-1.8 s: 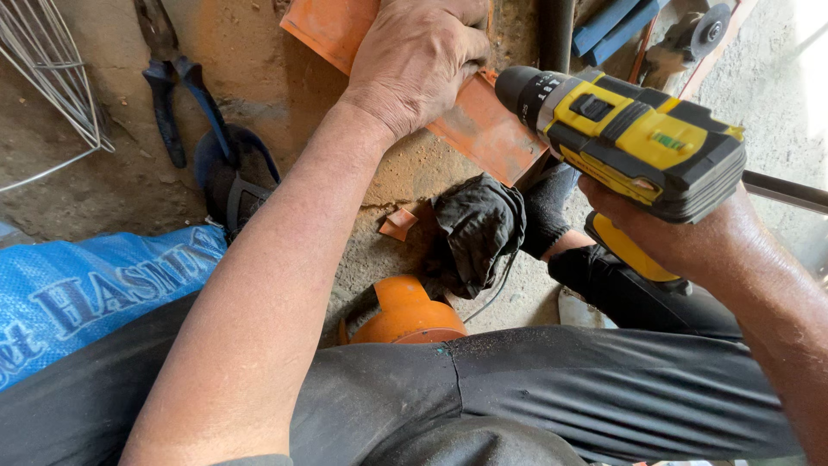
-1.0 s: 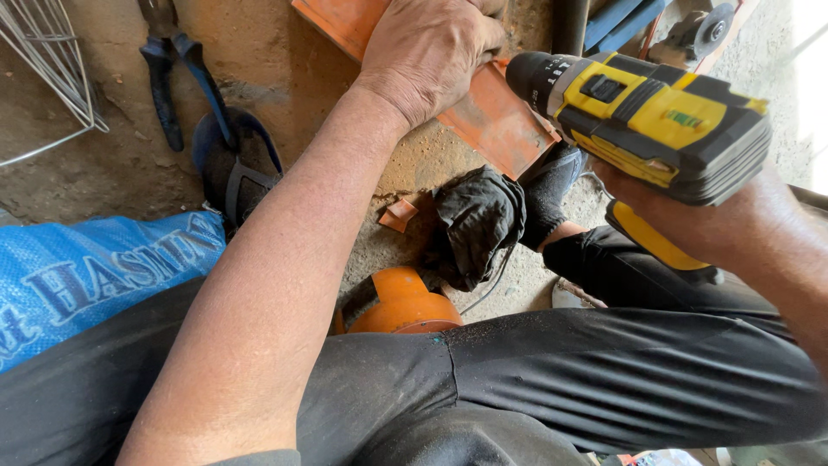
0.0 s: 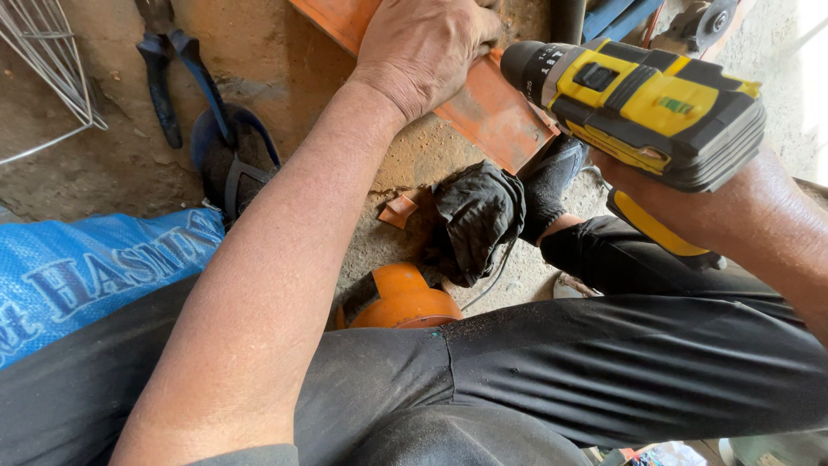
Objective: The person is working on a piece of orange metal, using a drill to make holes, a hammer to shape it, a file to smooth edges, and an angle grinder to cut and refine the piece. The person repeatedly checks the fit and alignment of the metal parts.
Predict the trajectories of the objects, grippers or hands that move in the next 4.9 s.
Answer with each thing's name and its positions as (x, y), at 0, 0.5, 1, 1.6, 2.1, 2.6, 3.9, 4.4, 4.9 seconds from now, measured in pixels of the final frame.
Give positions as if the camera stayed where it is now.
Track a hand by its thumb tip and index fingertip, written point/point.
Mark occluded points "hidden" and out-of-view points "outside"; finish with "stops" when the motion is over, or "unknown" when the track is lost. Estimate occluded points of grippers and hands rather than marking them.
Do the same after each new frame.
yellow and black cordless drill: (640, 114) (641, 110) (637, 112) (637, 111) (632, 107) (798, 113) (582, 59) stops
long orange notched panel: (435, 67) (438, 66) (437, 67) (438, 63) (439, 60) (432, 56) hidden (429, 55) (409, 46)
right hand: (601, 165)/(608, 108) (601, 167)/(605, 118) (601, 168)/(611, 117) (600, 170)/(605, 125) (591, 161)/(597, 118) (744, 105)/(749, 100) (532, 136)/(533, 135) (330, 146)/(324, 130) (395, 186)/(380, 170)

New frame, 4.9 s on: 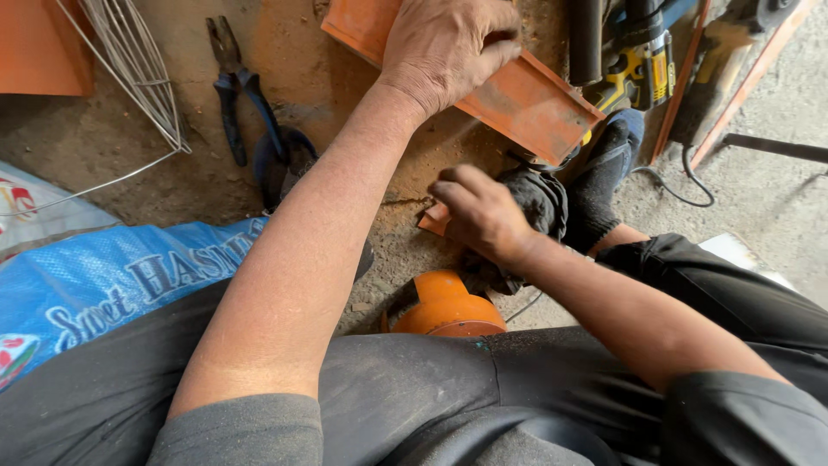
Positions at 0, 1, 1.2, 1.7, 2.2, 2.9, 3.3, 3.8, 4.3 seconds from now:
ball-peen hammer with black grip: (585, 32) (585, 32) (585, 32) (585, 32) (585, 32) (592, 7) (647, 76) (592, 102) (581, 119)
left hand: (517, 44)/(508, 32) (502, 40)/(498, 31) (501, 40)/(497, 33) (498, 33)/(496, 28) (497, 41)/(503, 34) (510, 45)/(511, 33) (513, 39)/(508, 35) (509, 39)/(505, 35) (507, 35)/(499, 38)
right hand: (448, 199)/(435, 184) (519, 40)/(528, 40) (522, 40)/(532, 42) (514, 43)/(531, 45) (515, 51)/(526, 47) (566, 7)/outside (616, 92)/(614, 98) (555, 124)/(565, 108) (544, 148)/(565, 121)

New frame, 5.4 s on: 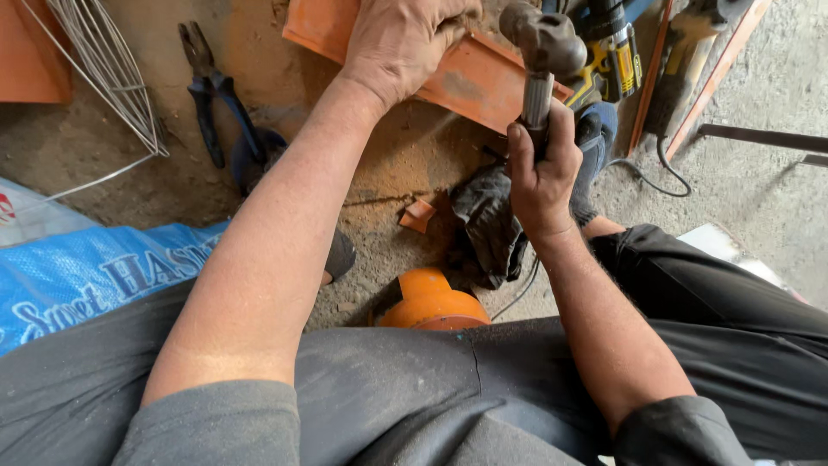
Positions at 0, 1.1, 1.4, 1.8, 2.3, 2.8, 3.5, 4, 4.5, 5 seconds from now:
long orange notched panel: (424, 62) (422, 66) (417, 67) (419, 66) (424, 62) (421, 64) (427, 65) (415, 76) (447, 152) outside
ball-peen hammer with black grip: (537, 104) (533, 107) (550, 96) (541, 99) (533, 86) (521, 105) (537, 93) outside hidden hidden
left hand: (470, 37)/(475, 15) (461, 38)/(457, 36) (464, 36)/(455, 36) (465, 37)/(455, 33) (466, 32)/(457, 28) (461, 33)/(452, 27) (461, 36)/(449, 30) (468, 75)/(472, 53) (473, 126)/(484, 117) (596, 26)/outside
right hand: (517, 130)/(530, 111) (508, 136)/(518, 124) (522, 126)/(533, 112) (519, 125)/(532, 114) (510, 120)/(523, 119) (506, 134)/(521, 116) (510, 121)/(523, 111) (550, 43)/(578, 25) (711, 43)/(758, 17) (598, 187)/(581, 117)

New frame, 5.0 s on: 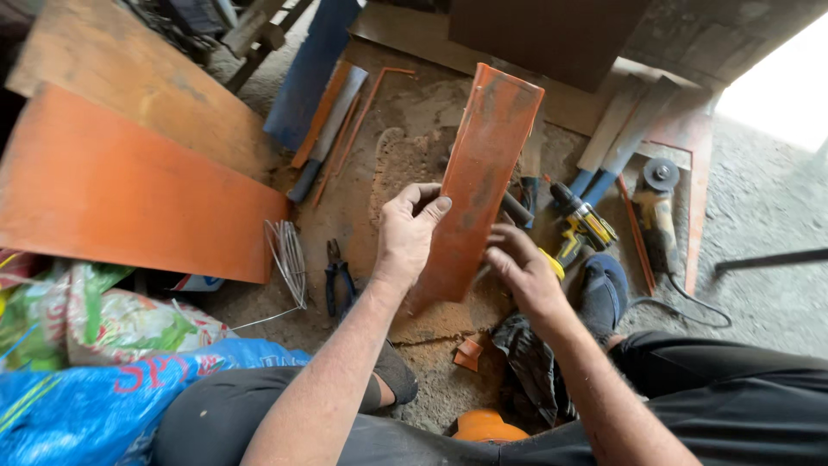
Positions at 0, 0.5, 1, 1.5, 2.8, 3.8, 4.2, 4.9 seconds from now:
long orange notched panel: (476, 181) (465, 196) (444, 209) (415, 212) (394, 182) (359, 180) (407, 219) (413, 208)
ball-peen hammer with black grip: (515, 207) (515, 207) (515, 207) (515, 207) (515, 207) (515, 207) (515, 207) (478, 145)
left hand: (450, 199)/(447, 187) (446, 222)/(448, 206) (417, 197)/(423, 187) (354, 172)/(356, 160) (386, 194)/(385, 184) (359, 193)/(348, 177) (401, 226)/(403, 221) (403, 217)/(408, 210)
right hand: (491, 253)/(488, 232) (489, 254)/(479, 241) (481, 264)/(475, 248) (478, 277)/(473, 262) (456, 292)/(453, 280) (483, 274)/(488, 277) (510, 271)/(516, 261) (506, 212)/(516, 187)

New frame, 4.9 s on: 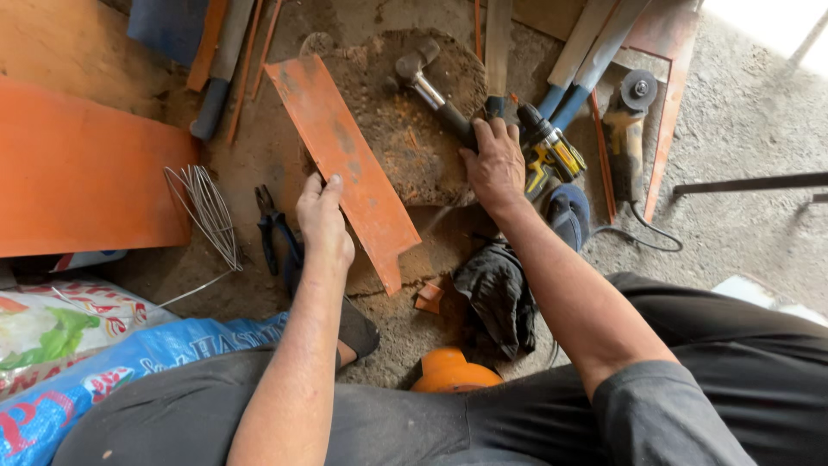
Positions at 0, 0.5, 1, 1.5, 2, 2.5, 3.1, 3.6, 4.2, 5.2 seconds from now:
long orange notched panel: (347, 162) (361, 165) (335, 146) (294, 138) (340, 155) (334, 145) (310, 107) (345, 123) (356, 139) (350, 119)
ball-peen hammer with black grip: (444, 106) (430, 40) (498, 151) (405, 249) (393, 259) (379, 270) stops
machete with blue handle: (497, 62) (497, 62) (497, 62) (497, 62) (497, 57) (501, 49) (348, 153) (326, 181) (334, 190) (349, 166)
left hand: (335, 177)/(340, 164) (347, 177)/(352, 166) (327, 168)/(327, 155) (290, 158)/(290, 145) (319, 155)/(326, 137) (308, 147)/(319, 127) (290, 126)/(305, 100) (295, 146)/(312, 115) (301, 148)/(324, 127) (316, 152)/(351, 122)
right hand: (464, 154)/(475, 121) (436, 122)/(450, 100) (487, 214)/(504, 206) (441, 251)/(424, 240) (488, 138)/(495, 123) (506, 133)/(519, 117) (435, 267)/(442, 246) (430, 264)/(428, 256) (435, 266)/(436, 258) (439, 268)/(438, 262)

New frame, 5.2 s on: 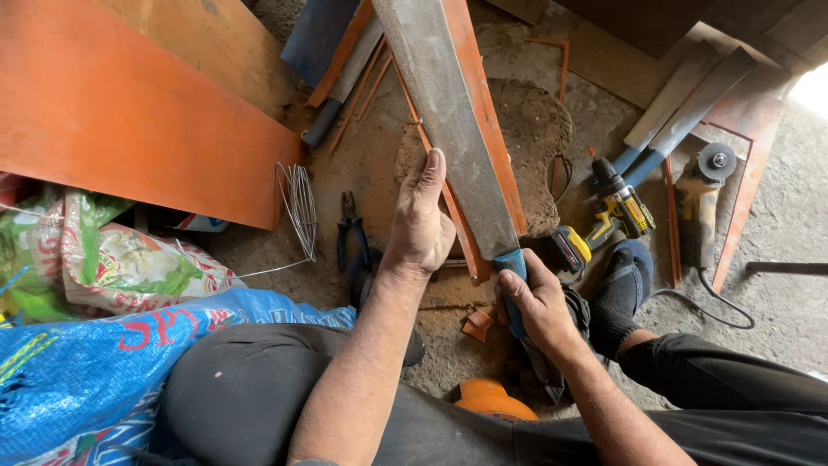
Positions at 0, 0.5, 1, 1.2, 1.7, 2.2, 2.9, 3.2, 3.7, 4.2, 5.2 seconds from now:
long orange notched panel: (459, 136) (437, 133) (440, 134) (444, 136) (438, 142) (439, 160) (437, 169) (437, 169) (436, 171) (432, 169) (439, 161)
machete with blue handle: (466, 162) (451, 163) (455, 164) (459, 166) (450, 170) (453, 191) (452, 194) (452, 195) (449, 196) (444, 195) (448, 189)
left hand: (429, 156)/(457, 140) (425, 163)/(442, 148) (453, 176)/(457, 155) (461, 180)/(467, 163) (458, 182)/(460, 169) (453, 174)/(453, 163) (444, 172)/(443, 163) (442, 173)/(440, 158) (443, 175)/(439, 159) (443, 176)/(438, 162) (449, 172)/(453, 165)
right hand: (503, 275)/(500, 274) (498, 276)/(496, 273) (502, 274)/(501, 269) (503, 271)/(502, 265) (502, 276)/(503, 268) (497, 276)/(492, 272) (491, 287)/(492, 275) stops

